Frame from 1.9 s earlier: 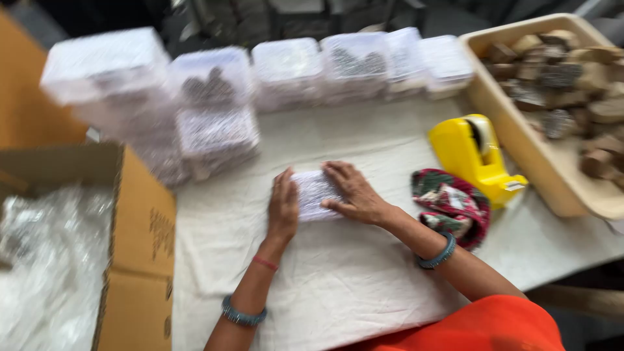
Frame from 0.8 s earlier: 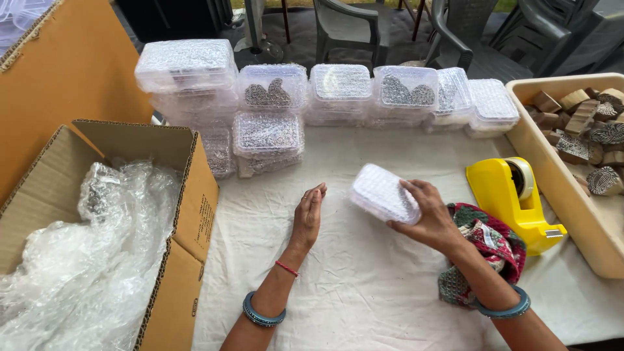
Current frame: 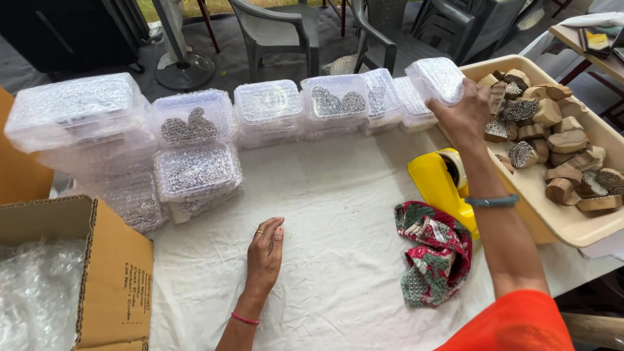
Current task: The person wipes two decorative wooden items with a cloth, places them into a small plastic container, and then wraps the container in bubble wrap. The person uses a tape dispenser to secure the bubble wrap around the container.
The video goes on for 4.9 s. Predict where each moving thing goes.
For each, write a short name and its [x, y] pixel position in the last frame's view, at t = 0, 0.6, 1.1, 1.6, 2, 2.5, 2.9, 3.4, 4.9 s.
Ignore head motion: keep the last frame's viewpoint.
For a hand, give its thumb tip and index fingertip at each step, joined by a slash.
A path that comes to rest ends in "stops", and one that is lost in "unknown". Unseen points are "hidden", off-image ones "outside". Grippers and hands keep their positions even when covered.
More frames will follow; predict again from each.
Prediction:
bubble-wrapped small plastic container: [437, 81] [419, 79] [429, 81] stops
red and green patterned cloth: [434, 252] [434, 252] [434, 252] [434, 252] [434, 252] [434, 252] [434, 252] [434, 252] [340, 262]
paisley carved wooden block: hidden hidden hidden hidden hidden hidden [599, 180] [587, 174] [302, 254]
left hand: [279, 228]/[283, 220] [283, 232]/[286, 224] [285, 232]/[288, 224] [283, 231]/[286, 224] [275, 232]/[280, 223] [265, 242]/[269, 234] [270, 240]/[274, 233] [279, 238]/[284, 232] [280, 231]/[314, 237]
right hand: [429, 105]/[466, 82] [403, 96]/[439, 79] [448, 86]/[461, 80] [576, 166]/[571, 172] [581, 173]/[583, 172] [601, 154]/outside outside [570, 183]/[598, 164] [351, 248]/[349, 233]

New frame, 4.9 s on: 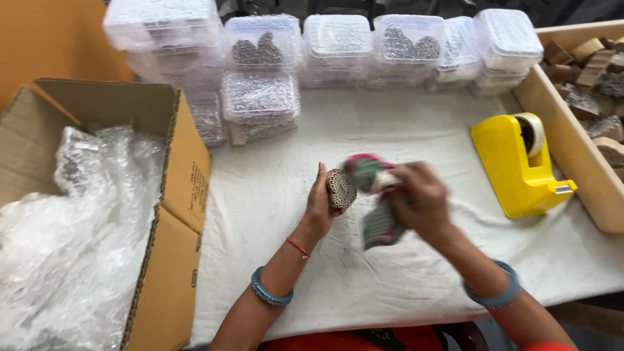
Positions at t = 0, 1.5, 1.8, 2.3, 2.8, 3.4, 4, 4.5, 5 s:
red and green patterned cloth: [378, 197] [357, 180] [359, 177] [354, 186] [375, 184] [359, 187] [360, 160] [380, 149] [360, 177]
paisley carved wooden block: [340, 189] [350, 167] [349, 170] [349, 167] [360, 178] [346, 168] [362, 158] [352, 146] [345, 144]
left hand: [322, 166]/[352, 179] [345, 166]/[353, 155] [359, 181]/[351, 158] [356, 186]/[343, 152] [366, 200]/[363, 163] [334, 165]/[332, 161] [352, 145]/[352, 136] [347, 150]/[341, 150] [342, 148]/[332, 130]
right hand: [391, 187]/[393, 171] [367, 168]/[365, 158] [372, 161]/[371, 159] [365, 168]/[363, 161] [366, 158]/[356, 158] [362, 164]/[358, 162] [360, 169]/[372, 134] [397, 138]/[397, 125] [356, 185]/[357, 171]

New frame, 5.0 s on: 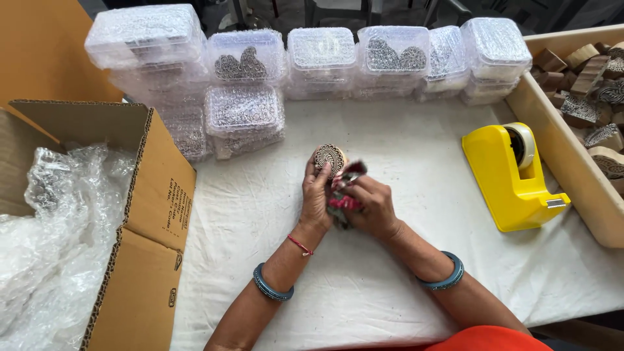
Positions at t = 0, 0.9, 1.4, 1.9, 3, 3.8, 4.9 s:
red and green patterned cloth: [346, 193] [359, 182] [364, 193] [356, 199] [357, 202] [348, 195] [347, 232]
paisley carved wooden block: [330, 160] [340, 165] [347, 169] [340, 165] [347, 168] [334, 168] [336, 160]
left hand: [328, 164]/[318, 145] [355, 181]/[338, 151] [364, 189]/[340, 143] [359, 182]/[337, 144] [367, 192]/[346, 150] [346, 179]/[329, 151] [361, 176]/[331, 148]
right hand: [342, 201]/[343, 187] [363, 170]/[360, 156] [371, 161]/[364, 158] [357, 174]/[365, 175] [377, 160]/[357, 163] [344, 186]/[347, 159] [340, 189]/[334, 196]

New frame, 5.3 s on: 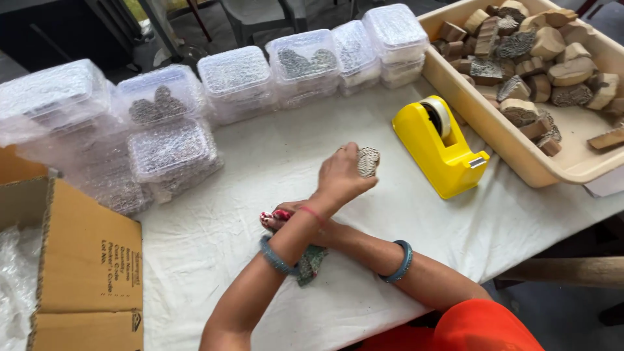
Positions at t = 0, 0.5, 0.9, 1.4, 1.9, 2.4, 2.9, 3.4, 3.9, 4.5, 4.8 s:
red and green patterned cloth: [302, 252] [296, 251] [301, 235] [306, 221] [310, 220] [296, 227] [287, 231] [276, 226] [268, 231] [287, 229] [289, 228]
paisley carved wooden block: [367, 162] [382, 163] stops
wooden block carved with LOVE lettering: [606, 139] [606, 139] [606, 139] [606, 139] [587, 84] [264, 180] [215, 202] [251, 203] [249, 204] [251, 210] [241, 215]
left hand: [375, 174]/[355, 150] [390, 180]/[363, 137] [301, 210]/[280, 176] [308, 217]/[289, 188] [311, 217]/[293, 185] [274, 196]/[275, 173] [208, 189]/[243, 187] [257, 193]/[282, 195] [254, 194]/[278, 196] [241, 189]/[270, 182] [236, 192]/[276, 189]
right hand: [268, 226]/[281, 224] [266, 224]/[274, 218] [288, 210]/[286, 179] [572, 96]/[601, 71] [583, 83]/[594, 109] [292, 192]/[288, 165] [279, 232]/[271, 204] [277, 220]/[275, 212] [270, 230]/[267, 216] [274, 208]/[282, 201] [273, 213]/[290, 205]

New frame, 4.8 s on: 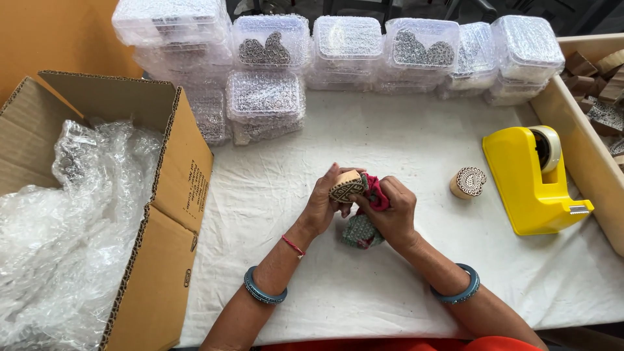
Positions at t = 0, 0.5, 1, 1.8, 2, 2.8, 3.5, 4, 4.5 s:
red and green patterned cloth: [365, 214] [364, 212] [375, 203] [372, 216] [376, 211] [380, 201] [366, 209] [370, 216] [376, 209]
wooden block carved with LOVE lettering: [347, 186] [344, 184] [354, 179] [353, 174] [342, 169] [349, 174] [344, 181] [352, 186] [343, 172]
left hand: [330, 162]/[363, 173] [316, 161]/[346, 176] [347, 174]/[350, 162] [347, 177]/[346, 160] [333, 169]/[332, 156] [341, 174]/[340, 162] [352, 185]/[336, 144] [358, 192]/[342, 148] [345, 179]/[338, 166]
right hand: [353, 194]/[371, 193] [362, 187]/[363, 170] [380, 170]/[374, 162] [367, 182]/[369, 180] [373, 182]/[375, 179] [380, 170]/[377, 167] [368, 185]/[361, 169] [365, 187]/[362, 169] [371, 174]/[371, 165]

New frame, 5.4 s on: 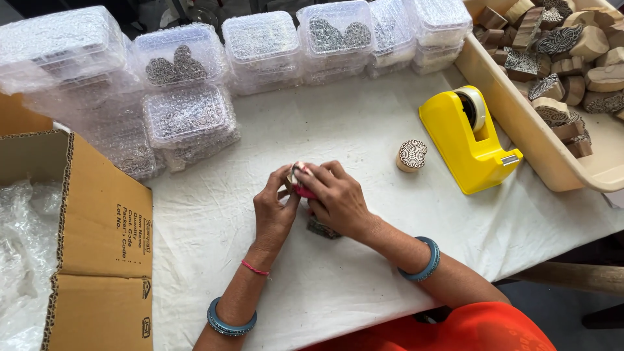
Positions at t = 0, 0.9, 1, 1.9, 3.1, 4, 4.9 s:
red and green patterned cloth: [315, 205] [322, 214] [324, 213] [327, 215] [332, 215] [324, 217] [325, 213]
wooden block carved with LOVE lettering: [293, 179] [294, 182] [296, 185] [300, 182] [308, 183] [304, 178] [296, 183]
left hand: [299, 187]/[295, 166] [299, 191]/[283, 154] [302, 193]/[283, 154] [306, 191]/[298, 161] [306, 188]/[303, 168] [287, 177]/[300, 168] [272, 174]/[288, 165]
right hand: [307, 193]/[299, 171] [306, 192]/[298, 173] [310, 189]/[302, 169] [312, 180]/[314, 170] [319, 172]/[316, 160] [306, 191]/[301, 180] [312, 182]/[309, 175]

